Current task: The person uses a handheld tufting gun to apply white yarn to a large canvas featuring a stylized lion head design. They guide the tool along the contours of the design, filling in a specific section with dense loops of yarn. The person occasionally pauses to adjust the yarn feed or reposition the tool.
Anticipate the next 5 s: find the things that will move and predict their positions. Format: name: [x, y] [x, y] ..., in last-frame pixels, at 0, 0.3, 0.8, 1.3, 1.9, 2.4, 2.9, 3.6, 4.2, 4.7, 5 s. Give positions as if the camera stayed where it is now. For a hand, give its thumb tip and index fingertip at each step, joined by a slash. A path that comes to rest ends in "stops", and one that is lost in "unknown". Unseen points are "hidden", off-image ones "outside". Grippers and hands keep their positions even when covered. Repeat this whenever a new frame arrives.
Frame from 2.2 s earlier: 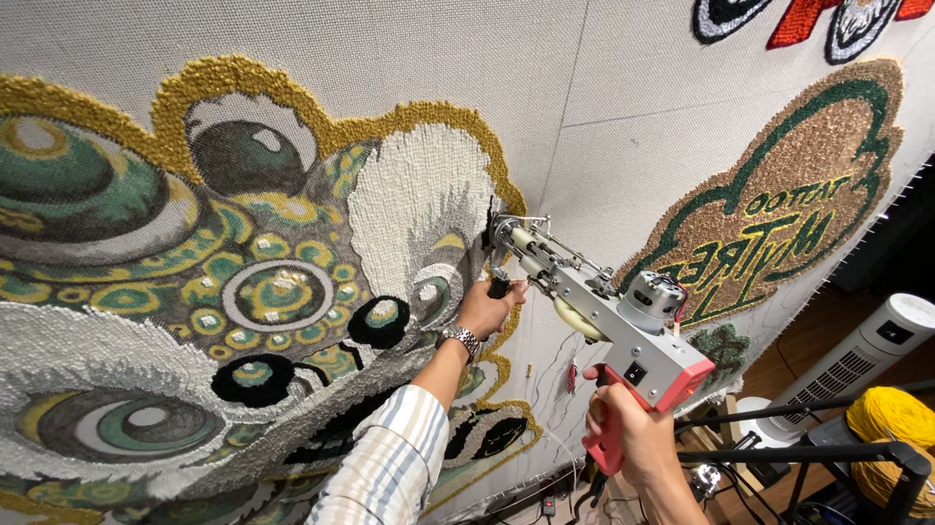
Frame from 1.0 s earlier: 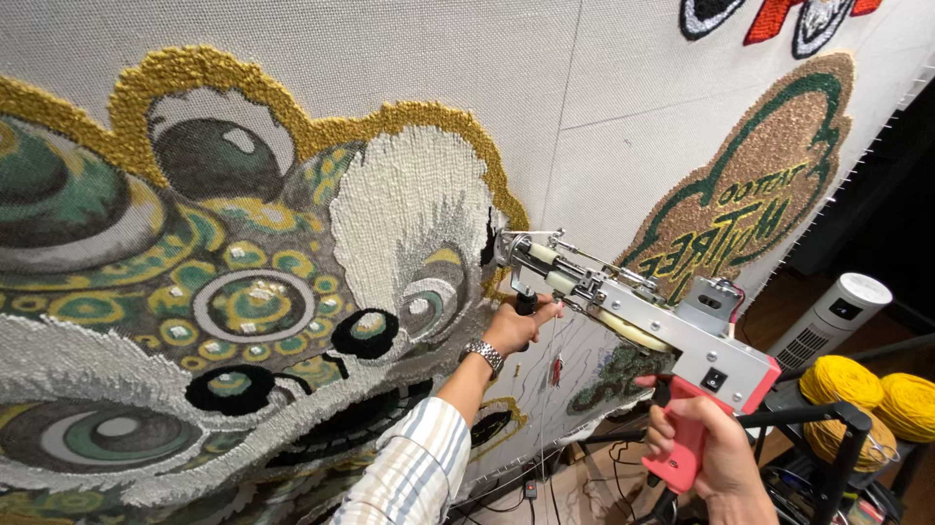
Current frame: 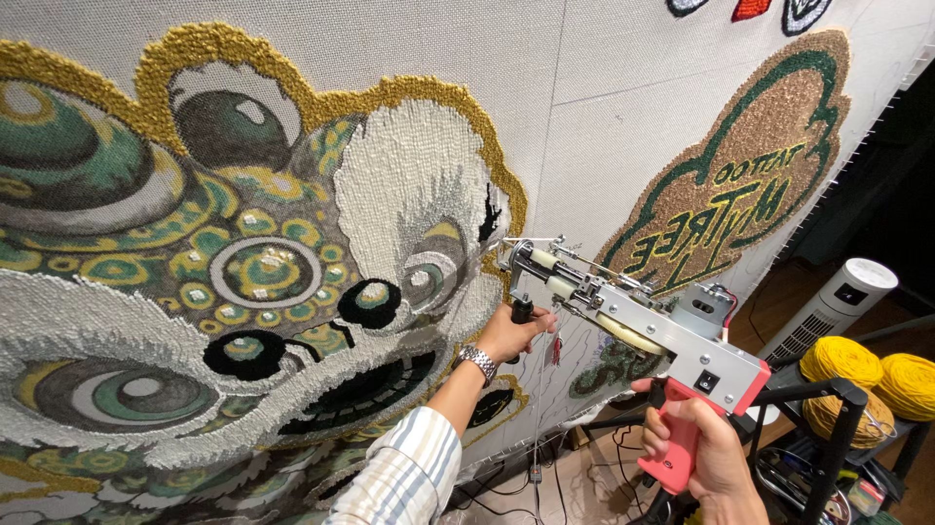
silver tufting gun with pink handle: [652, 324] [646, 321] [634, 316] [598, 302] [579, 297] [578, 295] [584, 292] [568, 300] [573, 293] stops
left hand: [551, 318]/[552, 322] [545, 324]/[543, 327] [539, 319]/[535, 325] [515, 300]/[515, 305] [497, 282]/[493, 295] [496, 279]/[493, 296] [499, 275]/[497, 290] [498, 267]/[495, 285] [499, 258]/[496, 276] [502, 250]/[497, 269] [504, 249]/[503, 265]
right hand: [672, 405]/[637, 386] [664, 401]/[629, 385] [654, 392]/[621, 379] [605, 372]/[579, 360] [576, 364]/[561, 363] [577, 362]/[561, 358] [584, 361]/[570, 358] [566, 368]/[559, 362] [570, 355]/[557, 347] [573, 354]/[562, 348] [576, 353]/[569, 348]

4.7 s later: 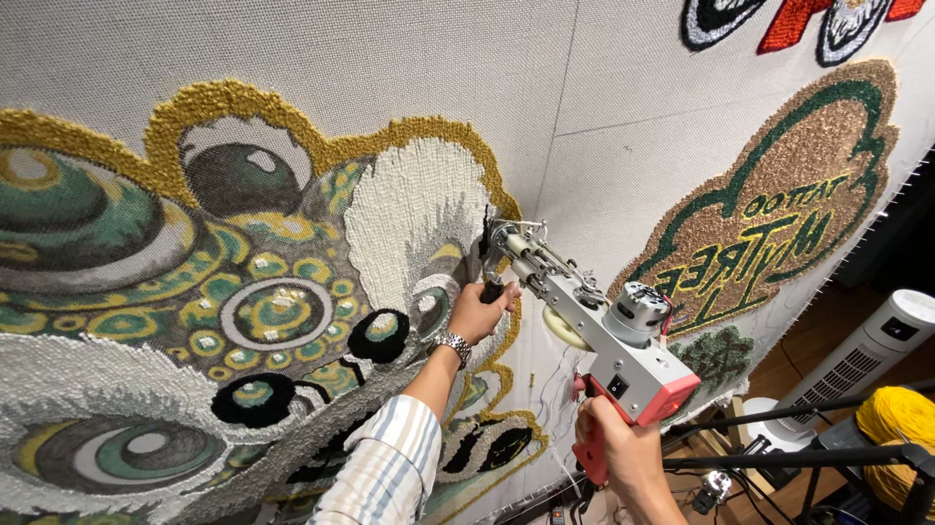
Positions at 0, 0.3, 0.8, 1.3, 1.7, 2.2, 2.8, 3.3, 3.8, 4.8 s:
silver tufting gun with pink handle: [593, 328] [595, 327] [587, 328] [598, 321] [625, 321] [730, 349] [695, 371] [680, 373] [671, 371] [611, 344]
left hand: [517, 285]/[512, 305] [519, 285]/[518, 300] [519, 278]/[522, 292] [524, 271]/[525, 283] [543, 281]/[535, 295] [603, 324]/[607, 325] [582, 354]/[584, 358] [567, 365]/[570, 369] [563, 367]/[563, 368] [520, 335]/[515, 342]
right hand: [591, 400]/[579, 393] [595, 399]/[587, 393] [593, 404]/[602, 385] [603, 396]/[608, 400] [629, 401]/[624, 381] [760, 452]/[734, 425] [727, 468]/[714, 466] [708, 467]/[696, 459] [699, 468]/[657, 438] [614, 422]/[585, 404]

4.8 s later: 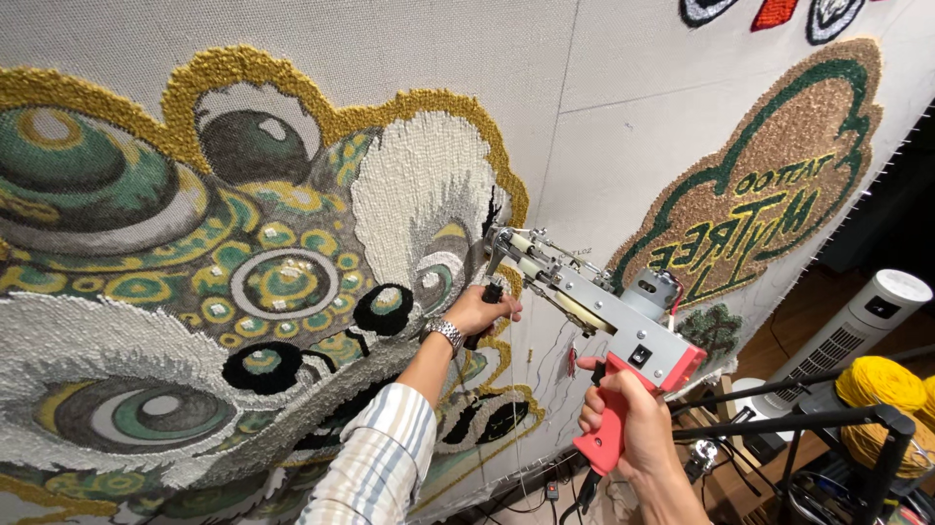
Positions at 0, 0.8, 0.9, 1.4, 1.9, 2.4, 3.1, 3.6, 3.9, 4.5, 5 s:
silver tufting gun with pink handle: [606, 308] [590, 309] [589, 309] [592, 306] [594, 304] [567, 312] [573, 302] [582, 298] [582, 292] [621, 293] [715, 315]
left hand: [518, 304]/[513, 311] [508, 287]/[496, 299] [506, 286]/[494, 295] [510, 279]/[495, 294] [514, 275]/[505, 291] [510, 274]/[494, 296] [509, 261]/[490, 283] [514, 252]/[493, 273] [517, 246]/[494, 269] [548, 261]/[538, 264] [603, 297]/[593, 283]
right hand: [610, 377]/[582, 362] [583, 377]/[573, 375] [584, 377]/[571, 372] [584, 373]/[572, 368] [588, 370]/[575, 364] [573, 389]/[581, 382] [576, 380]/[577, 391] [583, 369]/[584, 386] [584, 364]/[585, 371] [626, 373]/[626, 368] [734, 400]/[707, 373]

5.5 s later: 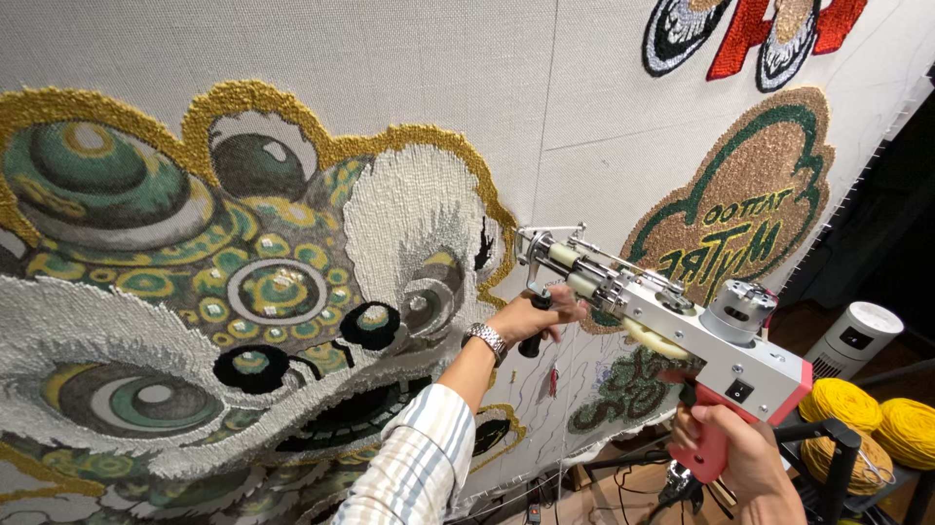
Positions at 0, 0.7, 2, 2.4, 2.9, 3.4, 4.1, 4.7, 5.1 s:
silver tufting gun with pink handle: [682, 331] [658, 349] [629, 349] [609, 338] [572, 335] [571, 326] [579, 325] [616, 334] [676, 357]
left hand: [578, 310]/[575, 291] [558, 340]/[562, 345] [534, 351]/[538, 357] [522, 345]/[520, 354] [510, 314]/[505, 327] [504, 302]/[499, 310] [508, 298]/[505, 307] [543, 317]/[536, 309] [581, 339]/[580, 347]
right hand: [699, 410]/[667, 379] [680, 428]/[655, 403] [644, 422]/[619, 404] [622, 407]/[599, 393] [562, 390]/[553, 381] [562, 383]/[553, 377] [571, 382]/[557, 371] [622, 401]/[623, 394] [701, 435]/[693, 434]

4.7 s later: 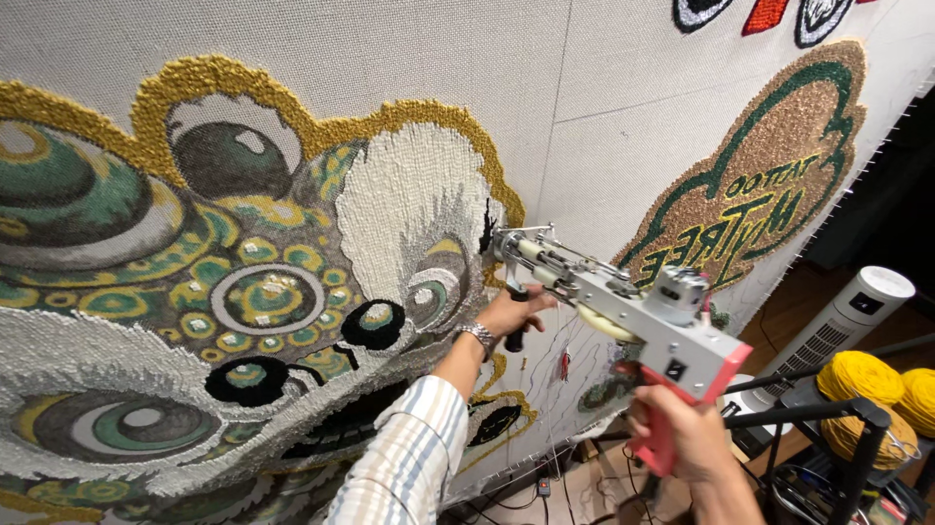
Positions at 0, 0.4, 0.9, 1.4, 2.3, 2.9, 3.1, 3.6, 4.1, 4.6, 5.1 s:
silver tufting gun with pink handle: [634, 316] [701, 342] [659, 333] [657, 330] [608, 314] [595, 310] [596, 311] [591, 311] [589, 305] [591, 300] [593, 293]
left hand: [553, 299]/[544, 289] [596, 323]/[594, 330] [567, 327]/[566, 330] [561, 328]/[556, 333] [535, 305]/[530, 310] [526, 289]/[521, 296] [525, 288]/[522, 294] [522, 280]/[523, 287] [522, 270]/[523, 279] [522, 265]/[523, 275] [523, 258]/[525, 268]
right hand: [643, 391]/[643, 383] [729, 426]/[719, 424] [681, 415]/[647, 394] [677, 410]/[644, 390] [612, 383]/[594, 369] [591, 378]/[580, 371] [592, 379]/[578, 369] [590, 374]/[577, 363] [587, 370]/[580, 367] [590, 366]/[585, 363] [594, 361]/[586, 359]

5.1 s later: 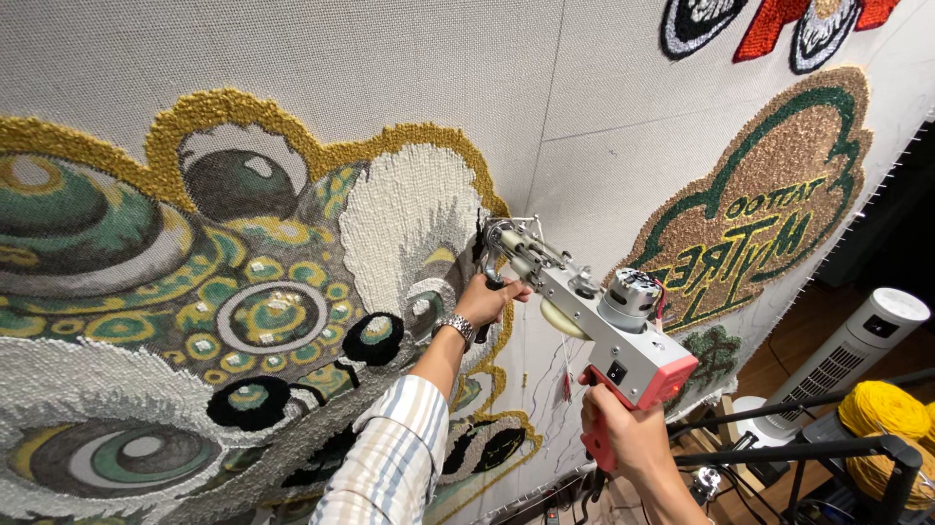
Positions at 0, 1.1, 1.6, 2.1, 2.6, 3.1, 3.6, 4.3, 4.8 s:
silver tufting gun with pink handle: [592, 318] [593, 317] [616, 325] [714, 352] [698, 371] [667, 371] [657, 362] [626, 345] [606, 341]
left hand: [522, 283]/[524, 292] [524, 276]/[525, 285] [544, 294]/[540, 289] [604, 327]/[593, 320] [599, 351]/[594, 357] [572, 371]/[564, 374] [558, 365]/[552, 369] [536, 352]/[528, 353] [527, 345]/[519, 343]
right hand: [593, 387]/[586, 386] [596, 387]/[592, 385] [623, 404]/[622, 396] [733, 448]/[715, 427] [729, 465]/[717, 457] [696, 464]/[661, 438] [682, 452]/[649, 426] [644, 425]/[615, 405] [619, 418]/[597, 398]

